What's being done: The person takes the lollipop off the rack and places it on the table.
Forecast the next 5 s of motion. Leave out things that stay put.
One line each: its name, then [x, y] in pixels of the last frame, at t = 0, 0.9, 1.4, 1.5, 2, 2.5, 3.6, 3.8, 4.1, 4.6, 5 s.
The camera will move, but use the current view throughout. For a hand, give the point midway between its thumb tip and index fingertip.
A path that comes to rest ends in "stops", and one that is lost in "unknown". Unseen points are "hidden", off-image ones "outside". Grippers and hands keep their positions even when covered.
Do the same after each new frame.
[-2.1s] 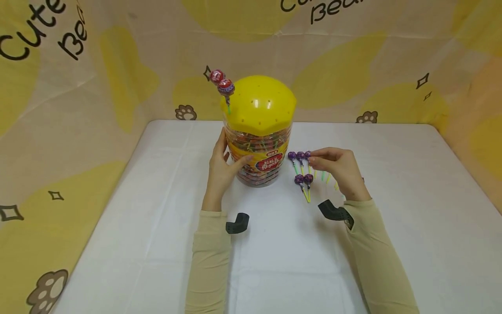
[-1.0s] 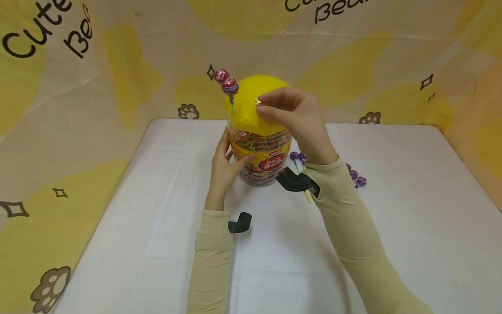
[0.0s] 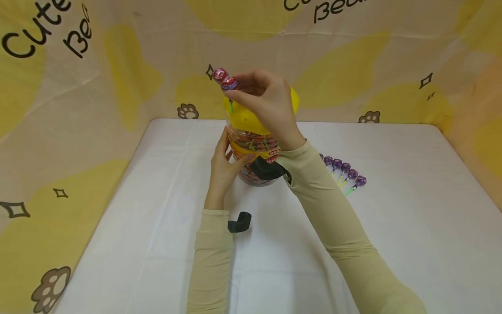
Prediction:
purple lollipop with green stick: [229, 86] [238, 78] [263, 89] [268, 96] [303, 132] [320, 157] [320, 182] stops
right hand: [226, 85] [238, 72] [266, 82] [272, 90] [306, 124] [322, 150] [320, 176] stops

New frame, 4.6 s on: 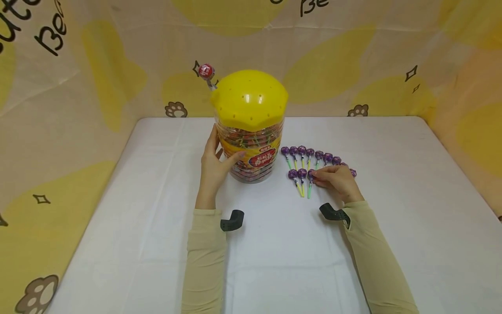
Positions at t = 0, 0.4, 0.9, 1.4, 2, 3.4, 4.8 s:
right hand: [311, 173] [313, 174] [315, 171] [312, 162] [293, 134] [223, 83] [207, 61]

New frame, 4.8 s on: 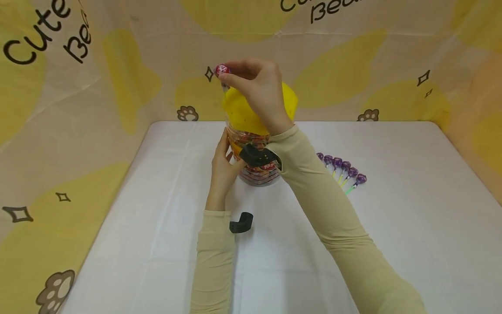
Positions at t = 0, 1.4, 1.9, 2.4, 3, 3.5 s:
purple lollipop with yellow stick: [224, 75] [342, 155] [332, 184] [327, 186] stops
right hand: [220, 68] [345, 149] [335, 179] [328, 180] [337, 173] unknown

